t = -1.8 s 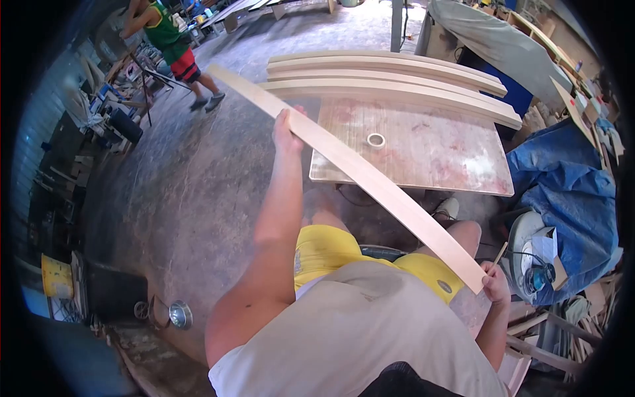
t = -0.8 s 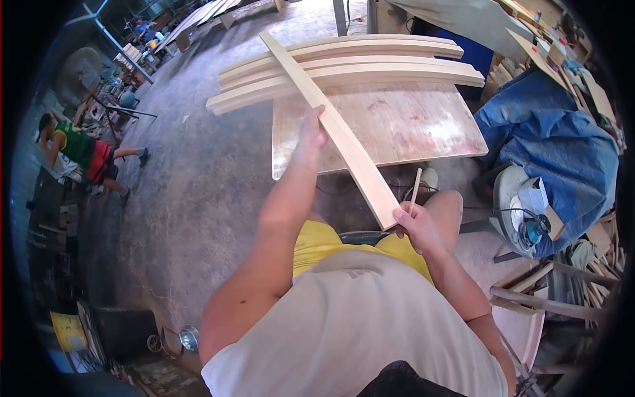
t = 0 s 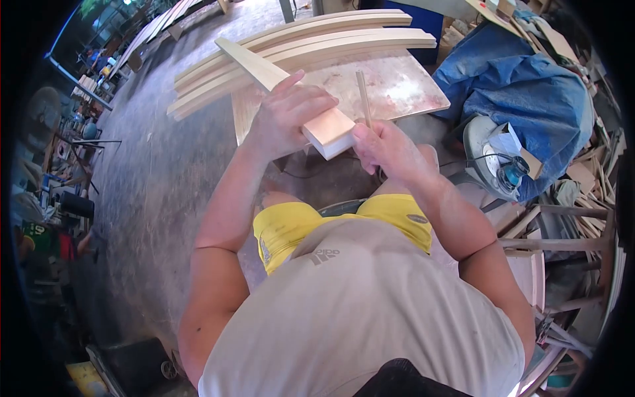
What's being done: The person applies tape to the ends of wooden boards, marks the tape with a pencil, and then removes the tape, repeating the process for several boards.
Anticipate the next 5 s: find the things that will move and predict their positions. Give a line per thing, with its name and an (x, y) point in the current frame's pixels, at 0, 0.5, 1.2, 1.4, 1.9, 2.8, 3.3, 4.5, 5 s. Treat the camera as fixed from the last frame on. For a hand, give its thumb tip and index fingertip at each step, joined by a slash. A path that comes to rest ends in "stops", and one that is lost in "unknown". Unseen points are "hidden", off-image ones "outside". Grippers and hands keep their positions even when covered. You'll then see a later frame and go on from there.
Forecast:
long pale wooden board with taped ends: (278, 81) (266, 62) (276, 46) (277, 41) (252, 41) (243, 46) (255, 42) stops
wooden pencil: (366, 107) (364, 68) (441, 118) (418, 120) (398, 113) (385, 118) (390, 122) (394, 119) (389, 123)
left hand: (325, 123)/(335, 101) (323, 102)/(332, 73) (322, 87)/(328, 59) (320, 83)/(326, 52) (312, 79)/(317, 47) stops
right hand: (351, 125)/(358, 150) (323, 122)/(349, 80) (422, 94)/(385, 113) (367, 105)/(362, 100) (340, 100)/(343, 94) (327, 106)/(332, 95) (331, 105)/(340, 97) stops

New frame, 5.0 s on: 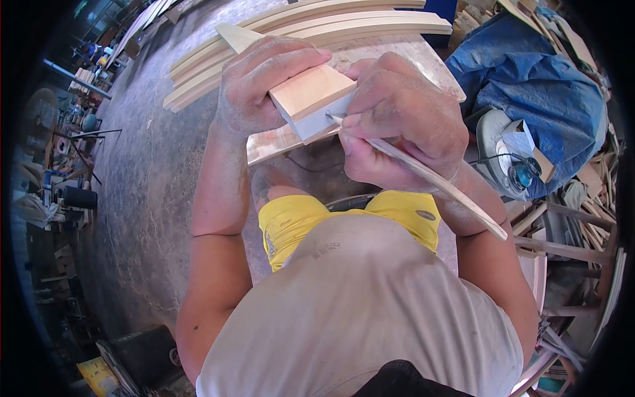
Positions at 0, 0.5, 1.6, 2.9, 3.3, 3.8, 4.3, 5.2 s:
long pale wooden board with taped ends: (250, 40) (249, 41) (251, 39) (269, 81) (266, 85) (276, 69) (231, 101) (276, 86)
wooden pencil: (422, 170) (424, 173) (425, 170) (331, 88) (391, 99) (453, 118) (493, 136) (440, 24)
left hand: (319, 92)/(326, 54) (318, 92)/(325, 55) (321, 93)/(326, 57) (329, 144)/(332, 123) (265, 143)/(257, 103) (238, 75)/(273, 59) (142, 126)/(163, 95) (179, 215)/(182, 185)
right hand: (349, 132)/(364, 133) (348, 135)/(370, 138) (354, 130)/(363, 131) (307, 74)/(282, 100) (296, 114)/(286, 122) (360, 146)/(352, 137) (474, 146)/(481, 132) (419, 13)/outside

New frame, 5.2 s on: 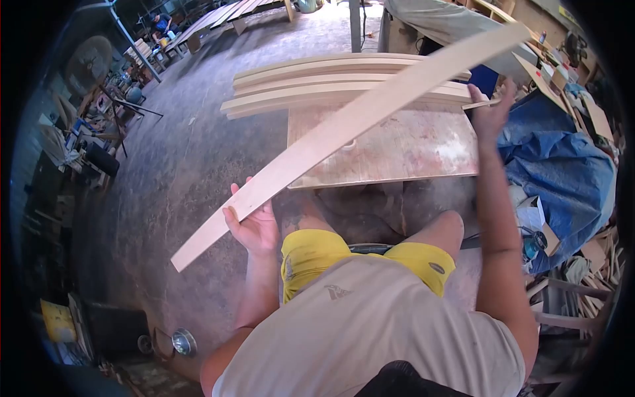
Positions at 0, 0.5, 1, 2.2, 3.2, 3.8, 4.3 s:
long pale wooden board with taped ends: (342, 127) (336, 114) (305, 122) (305, 122) (346, 124) (390, 133) (393, 131)
wooden pencil: (481, 104) (354, 124) hidden (314, 114) (432, 115) (467, 263) (467, 256)
left hand: (222, 209)/(234, 185) (273, 235)/(279, 217) (272, 255)/(273, 247) (308, 161)/(312, 169) (347, 167)/(383, 157) (333, 162)/(420, 135) (353, 153)/(421, 129)
right hand: (467, 92)/(484, 81) (335, 111)/(334, 108) (309, 103)/(306, 107) (304, 118)/(301, 120) (412, 100)/(392, 103) (439, 232)/(450, 234) (434, 220)/(449, 221)

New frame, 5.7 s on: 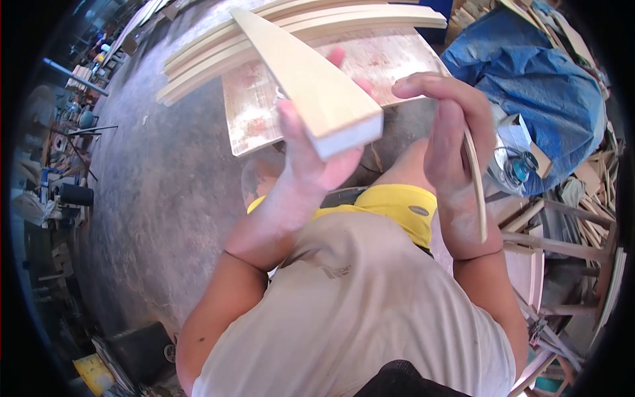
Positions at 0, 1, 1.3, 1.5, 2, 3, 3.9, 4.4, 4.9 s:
long pale wooden board with taped ends: (285, 58) (293, 56) (282, 56) (285, 73) (297, 58) (277, 33) outside outside outside
long pale wooden board: (296, 19) (296, 19) (296, 19) (296, 19) (296, 19) (296, 19) (315, 12) outside (250, 55)
wooden pencil: (473, 169) (464, 116) (463, 110) (462, 107) (377, 45) (330, 20) outside outside outside
left hand: (265, 114)/(345, 57) (295, 54)/(309, 59) (262, 50)/(270, 50) (255, 65)/(261, 66) (226, 76)/(229, 78) (240, 39)/(245, 42) (296, 28)/(289, 19) (274, 9)/(264, 1) (191, 100)/(183, 82)
right hand: (435, 101)/(417, 82) (347, 123)/(360, 118) (433, 146)/(431, 128) (440, 115)/(443, 90) (371, 57)/(367, 36) (333, 29)/(325, 11) (418, 0)/outside outside outside

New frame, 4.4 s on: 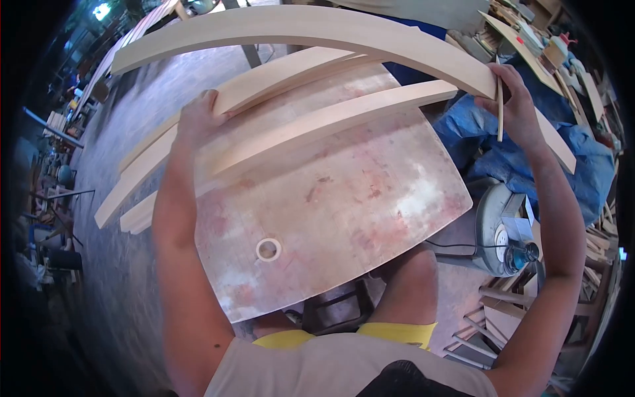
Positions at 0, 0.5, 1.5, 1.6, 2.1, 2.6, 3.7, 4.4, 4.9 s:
long pale wooden board with taped ends: (352, 32) (259, 54) (243, 122) (245, 124) (232, 131) (247, 135) stops
long pale wooden board: (253, 83) (221, 231) (272, 309) (274, 312) (289, 322) (313, 312) (307, 304) (208, 268) (195, 257)
wooden pencil: (499, 99) (400, 46) (269, 112) (273, 112) (249, 126) (356, 355) outside outside outside
left hand: (230, 114)/(215, 96) (162, 284)/(144, 265) (214, 344)/(197, 329) (217, 345)/(200, 330) (238, 349)/(222, 333) (268, 338)/(251, 319) (285, 367)/(263, 352) outside (233, 360)/(232, 355)
right hand: (478, 99)/(487, 67) (390, 51)/(383, 20) (300, 111)/(290, 90) (303, 113)/(293, 92) (284, 112)/(274, 96) (370, 285)/(358, 280) (343, 285)/(342, 293) (201, 269)/(211, 276) (199, 287)/(206, 291)

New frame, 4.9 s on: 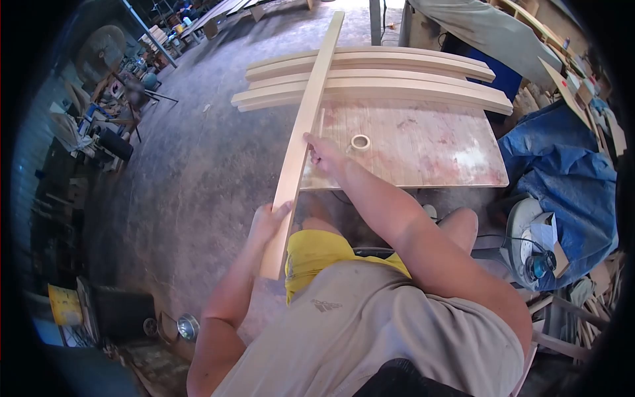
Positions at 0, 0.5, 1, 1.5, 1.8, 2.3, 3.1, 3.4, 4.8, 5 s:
long pale wooden board: (305, 124) (314, 124) (331, 135) (334, 141) (335, 143) (337, 155) stops
wooden pencil: (321, 127) (331, 122) (393, 129) (430, 111) stops
roll of masking tape: (360, 142) (360, 142) (360, 142) (362, 144) (383, 172) (383, 239) (381, 268) (385, 275) (379, 266) (379, 265)
left hand: (291, 204)/(283, 213) (318, 186)/(314, 196) (349, 193)/(346, 194) (351, 204)/(333, 188) (352, 212)/(331, 184) (371, 261)/(367, 222) (350, 274)/(348, 272) (352, 275)/(348, 274) (343, 254)/(341, 251) (344, 254)/(342, 251)
right hand: (304, 133)/(306, 141) (320, 127)/(322, 137) (394, 136)/(396, 128) (361, 152)/(361, 143) (384, 183)/(387, 180) (378, 254)/(384, 239) (373, 278)/(374, 261) (375, 282)/(377, 268) (369, 268)/(371, 261) (369, 268)/(369, 262)

